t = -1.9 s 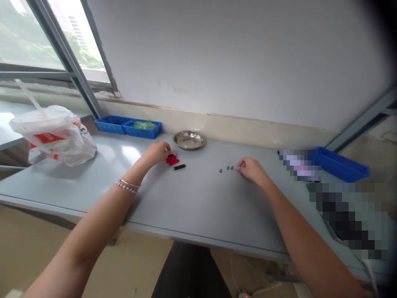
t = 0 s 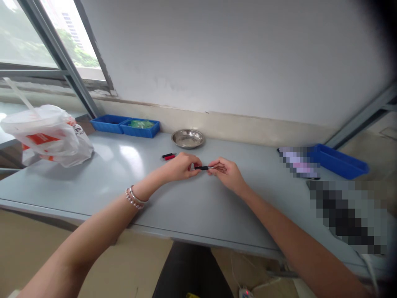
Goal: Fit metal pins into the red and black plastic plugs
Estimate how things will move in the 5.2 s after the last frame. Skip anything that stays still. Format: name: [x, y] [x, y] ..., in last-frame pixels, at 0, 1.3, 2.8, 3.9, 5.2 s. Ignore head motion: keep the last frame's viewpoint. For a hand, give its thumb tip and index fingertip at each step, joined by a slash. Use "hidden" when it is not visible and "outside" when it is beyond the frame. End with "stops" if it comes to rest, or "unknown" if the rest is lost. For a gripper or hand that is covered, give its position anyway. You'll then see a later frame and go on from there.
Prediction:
black pen-like plastic plug: [203, 168] [204, 165] [177, 147] hidden hidden
red pen-like plastic plug: [170, 157] [170, 157] [170, 157] [178, 166] [203, 167]
small metal pin tip: [210, 168] [211, 165] [184, 149] hidden hidden
small metal pin tip: hidden hidden hidden [231, 165] [211, 167]
left hand: [199, 172]/[201, 169] [201, 167]/[202, 166] [176, 148]/[177, 148] [181, 170]/[174, 170] [200, 170]/[201, 168]
right hand: [209, 170]/[210, 168] [212, 167]/[211, 167] [224, 156]/[222, 162] [229, 167]/[229, 166] [210, 168]/[211, 167]

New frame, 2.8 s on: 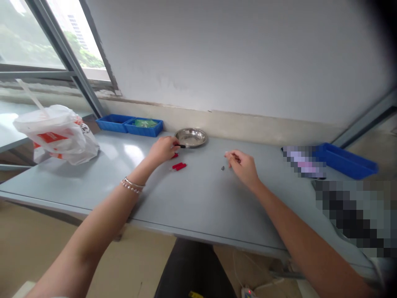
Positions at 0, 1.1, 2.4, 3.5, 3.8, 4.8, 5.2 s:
black pen-like plastic plug: [180, 146] hidden hidden [174, 163] stops
red pen-like plastic plug: [174, 156] [181, 165] [206, 166] [206, 164] [206, 164] [206, 163] [201, 157]
small metal pin tip: hidden [234, 164] [214, 166] [214, 165] [214, 164] [214, 164] [209, 159]
left hand: [180, 147]/[180, 146] [184, 168]/[177, 168] [203, 168]/[204, 166] [208, 166]/[205, 165] [208, 166]/[205, 165] [209, 166]/[205, 164] [201, 159]/[199, 157]
right hand: [227, 154]/[225, 160] [232, 166]/[232, 165] [213, 167]/[214, 165] [213, 164]/[213, 168] [214, 165]/[213, 166] [214, 165]/[215, 169] [216, 162]/[218, 170]

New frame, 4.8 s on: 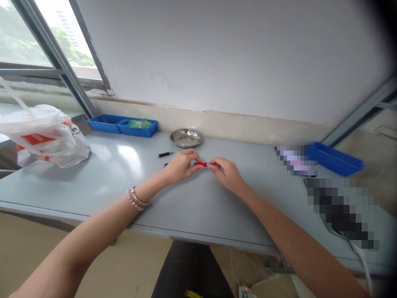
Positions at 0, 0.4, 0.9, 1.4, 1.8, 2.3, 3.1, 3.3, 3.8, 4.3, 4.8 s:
red pen-like plastic plug: [201, 164] [196, 158] [161, 152] hidden hidden hidden hidden hidden hidden hidden [165, 160]
red pen-like plastic plug: hidden hidden [172, 167] [172, 167] [175, 164] [189, 167] [200, 168] [201, 168] [201, 166] [195, 158] [167, 150]
small metal pin tip: [209, 165] [204, 159] [168, 151] hidden hidden hidden hidden hidden hidden hidden hidden
small metal pin tip: [218, 168] [218, 168] [218, 168] [218, 167] [218, 168] [209, 166] [208, 167] [208, 168] [209, 166] [203, 158] [174, 150]
left hand: [203, 166]/[200, 165] [196, 160]/[194, 158] [161, 151]/[159, 151] [176, 156]/[173, 158] [176, 170]/[172, 168] [186, 173]/[185, 171] [200, 172]/[201, 170] [201, 171]/[201, 169] [202, 170]/[202, 168] [193, 161]/[193, 158] [167, 153]/[166, 152]
right hand: [209, 165]/[210, 170] [211, 163]/[213, 170] [221, 158]/[221, 161] [218, 168]/[217, 166] [218, 169]/[216, 169] [209, 168]/[209, 166] [206, 170]/[208, 168] [207, 167]/[209, 172] [208, 168]/[208, 170] [214, 161]/[215, 168] [228, 158]/[226, 159]

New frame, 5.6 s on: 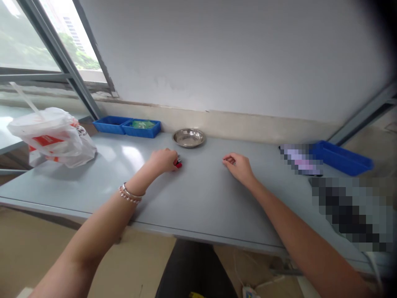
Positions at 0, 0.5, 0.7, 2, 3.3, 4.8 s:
red pen-like plastic plug: [177, 165] [201, 169] [202, 167] [206, 162] [206, 164] [170, 154]
small metal pin tip: [225, 161] [209, 169] [209, 167] [213, 163] [211, 165] [176, 152]
left hand: [176, 168]/[173, 166] [199, 172]/[198, 170] [199, 170]/[200, 169] [203, 166]/[203, 164] [204, 166]/[205, 165] [169, 154]/[167, 154]
right hand: [225, 162]/[223, 161] [209, 170]/[209, 168] [210, 170]/[210, 167] [210, 165]/[214, 172] [211, 164]/[215, 172] [213, 165]/[214, 170]

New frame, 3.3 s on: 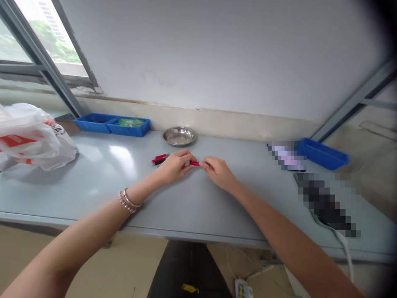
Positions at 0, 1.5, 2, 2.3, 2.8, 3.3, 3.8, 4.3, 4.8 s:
black pen-like plastic plug: hidden [165, 166] [165, 166] [165, 166] [166, 167] [171, 169] [193, 170] [197, 163] [198, 161]
red pen-like plastic plug: [194, 163] [157, 153] [158, 158] stops
small metal pin tip: hidden [173, 163] [173, 163] [173, 163] [173, 164] [176, 167] [200, 168] [205, 163] [206, 160]
small metal pin tip: [201, 164] [167, 151] hidden hidden hidden hidden hidden hidden hidden
left hand: [194, 166]/[195, 164] [158, 154]/[156, 154] [163, 153]/[160, 153] [170, 161]/[166, 161] [169, 167]/[164, 166] [170, 173]/[168, 169] [191, 173]/[191, 171] [196, 168]/[195, 163] [194, 163]/[192, 162]
right hand: [201, 164]/[205, 171] [203, 164]/[204, 169] [203, 165]/[203, 169] [203, 166]/[202, 170] [203, 167]/[202, 170] [203, 168]/[203, 171] [201, 164]/[207, 173] [202, 160]/[205, 171] [202, 163]/[205, 163]

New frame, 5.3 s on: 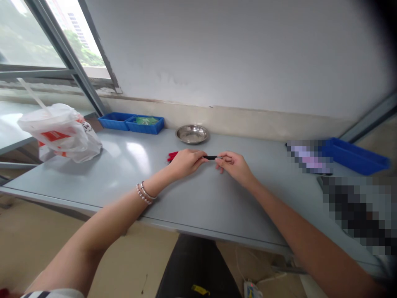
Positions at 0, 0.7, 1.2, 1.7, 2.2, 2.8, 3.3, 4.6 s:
black pen-like plastic plug: [174, 160] [174, 160] [174, 160] [174, 160] [174, 160] [174, 160] [176, 162] [209, 160]
black pen-like plastic plug: [210, 157] [211, 159] [208, 154] [208, 153] [194, 149] [173, 151] hidden [174, 152]
small metal pin tip: [182, 157] [182, 157] [182, 157] [182, 157] [182, 157] [182, 157] hidden [217, 159]
small metal pin tip: [219, 157] [220, 159] [220, 156] [227, 159] [227, 161] [225, 162] hidden hidden
left hand: [207, 160]/[205, 159] [207, 161]/[204, 163] [204, 155]/[200, 161] [204, 155]/[203, 155] [191, 150]/[190, 151] [170, 152]/[172, 150] [181, 159]/[179, 159] [209, 164]/[206, 163]
right hand: [216, 159]/[217, 160] [217, 157]/[220, 160] [220, 157]/[221, 156] [231, 162]/[225, 161] [229, 164]/[225, 162] [228, 165]/[224, 164] [228, 163]/[225, 162] [219, 158]/[224, 168]

